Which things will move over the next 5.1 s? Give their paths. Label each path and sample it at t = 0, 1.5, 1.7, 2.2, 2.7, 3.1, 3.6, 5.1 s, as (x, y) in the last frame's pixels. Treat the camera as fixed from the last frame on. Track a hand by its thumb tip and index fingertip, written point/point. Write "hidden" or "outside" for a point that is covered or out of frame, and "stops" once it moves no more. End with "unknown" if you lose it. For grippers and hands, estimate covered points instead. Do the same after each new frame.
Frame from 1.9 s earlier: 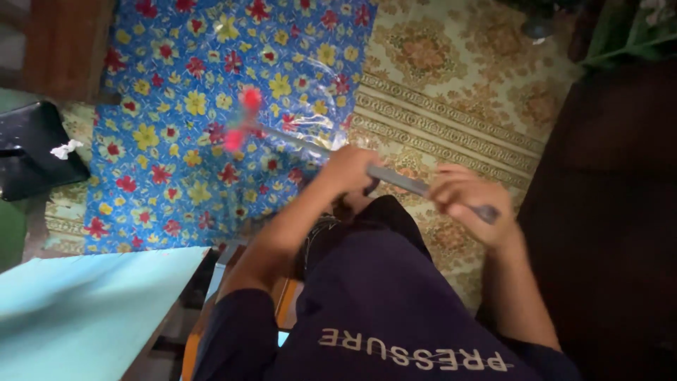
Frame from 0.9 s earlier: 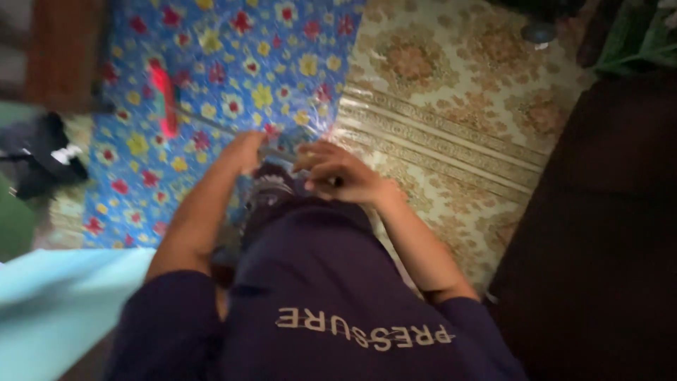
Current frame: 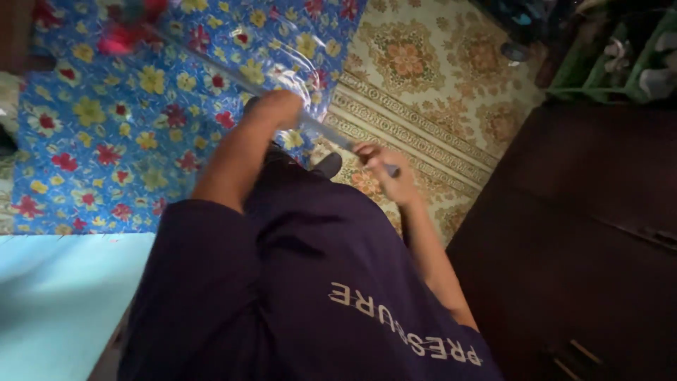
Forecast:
red-headed mop with gray handle: (243, 81) (257, 125) (232, 146) (169, 250) (67, 75) outside (11, 185) (269, 244)
left hand: (294, 122)/(295, 117) (280, 178)/(284, 174) (249, 181)/(253, 179) (181, 285)/(191, 265) (121, 114)/(125, 103) (98, 69)/(99, 58) (57, 222)/(70, 200) (232, 234)/(238, 225)
right hand: (374, 161)/(370, 167) (310, 244)/(298, 252) (254, 271)/(243, 269) outside outside outside outside (191, 336)/(190, 340)

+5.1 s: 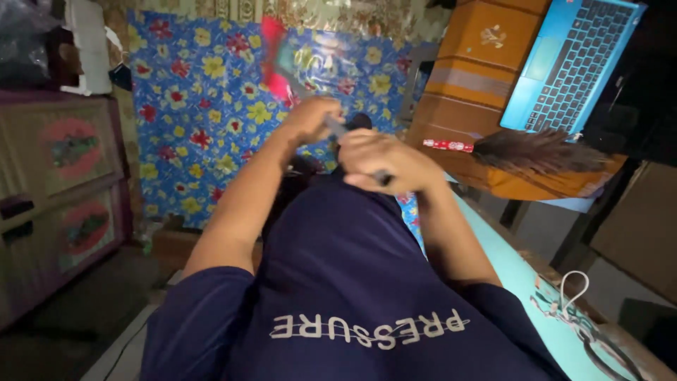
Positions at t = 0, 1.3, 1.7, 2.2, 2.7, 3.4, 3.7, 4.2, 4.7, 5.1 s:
red-headed mop with gray handle: (305, 95) outside outside outside outside outside outside outside hidden outside
left hand: (341, 124)/(330, 120) (191, 10)/(180, 19) (350, 17)/(331, 13) outside outside outside outside outside outside outside
right hand: (347, 182)/(360, 180) (145, 10)/(158, 14) (187, 1)/(224, 6) outside outside outside outside outside unknown

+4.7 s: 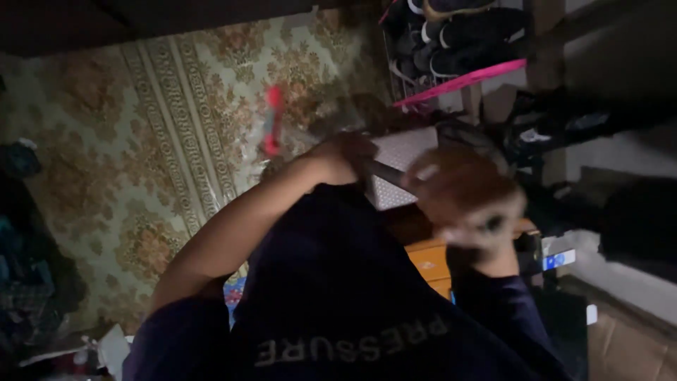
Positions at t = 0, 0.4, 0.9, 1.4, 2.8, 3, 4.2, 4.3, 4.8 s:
red-headed mop with gray handle: (315, 141) (336, 92) (245, 65) outside outside outside (31, 177) (51, 184) (174, 157)
left hand: (362, 170)/(364, 165) (388, 126)/(387, 121) (318, 79)/(331, 71) (104, 71)/(107, 72) outside outside outside/(23, 149) outside/(35, 145) (137, 147)/(149, 144)
right hand: (438, 232)/(451, 234) (412, 170)/(413, 163) (359, 59)/(356, 50) outside outside outside outside outside outside

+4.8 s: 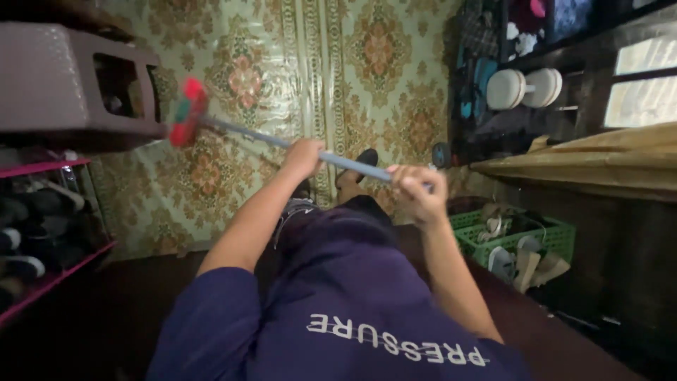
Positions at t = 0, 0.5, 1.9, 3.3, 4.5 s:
red-headed mop with gray handle: (280, 143) (482, 106) (296, 17) outside outside
left hand: (329, 153)/(320, 155) (481, 151)/(464, 141) (338, 65)/(336, 62) outside outside
right hand: (406, 177)/(414, 191) (549, 186)/(563, 180) (428, 24)/(419, 35) outside outside

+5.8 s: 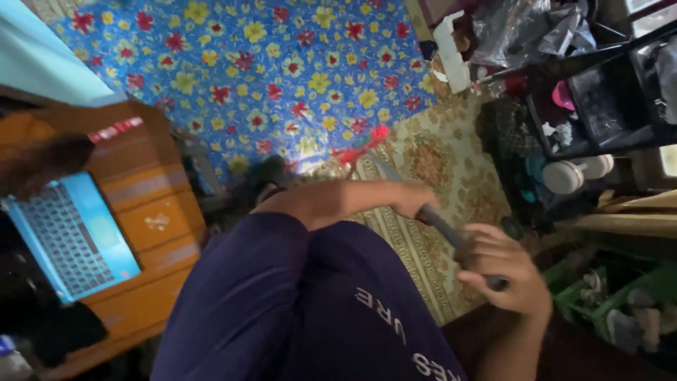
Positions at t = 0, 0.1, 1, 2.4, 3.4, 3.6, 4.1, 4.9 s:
red-headed mop with gray handle: (394, 178) (358, 158) (296, 82) (340, 106) (355, 70) (337, 44) (385, 39) outside
left hand: (425, 223)/(422, 217) (391, 205)/(387, 199) (331, 158)/(331, 149) (346, 174)/(346, 174) (348, 154)/(348, 154) (333, 115)/(341, 118) (367, 118)/(372, 110) (395, 19)/(402, 19)
right hand: (455, 273)/(467, 271) (405, 242)/(415, 241) (308, 140)/(318, 141) (354, 167)/(367, 189) (321, 70)/(339, 93) (362, 85)/(361, 107) (421, 105)/(416, 120) outside

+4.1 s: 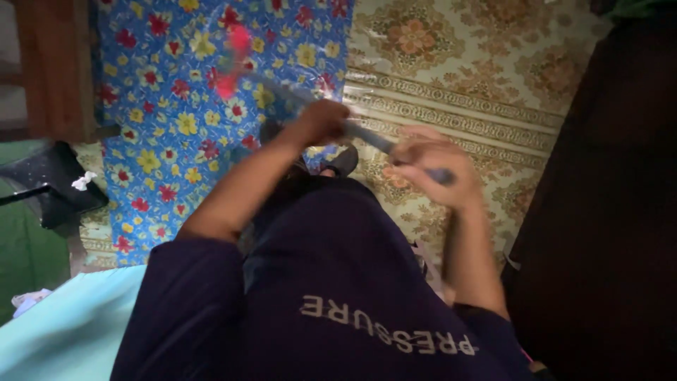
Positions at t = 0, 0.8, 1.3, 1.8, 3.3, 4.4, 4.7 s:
red-headed mop with gray handle: (296, 101) outside outside (258, 130) (244, 125) (307, 271) (319, 248)
left hand: (348, 138)/(343, 125) (269, 31)/(272, 24) (238, 55)/(240, 52) (288, 184)/(294, 177) (235, 194)/(235, 177) (275, 286)/(280, 273) (291, 271)/(291, 263)
right hand: (400, 172)/(408, 180) outside (253, 53)/(251, 61) (266, 216)/(260, 217) (102, 224)/(102, 235) outside/(222, 373) outside/(249, 364)

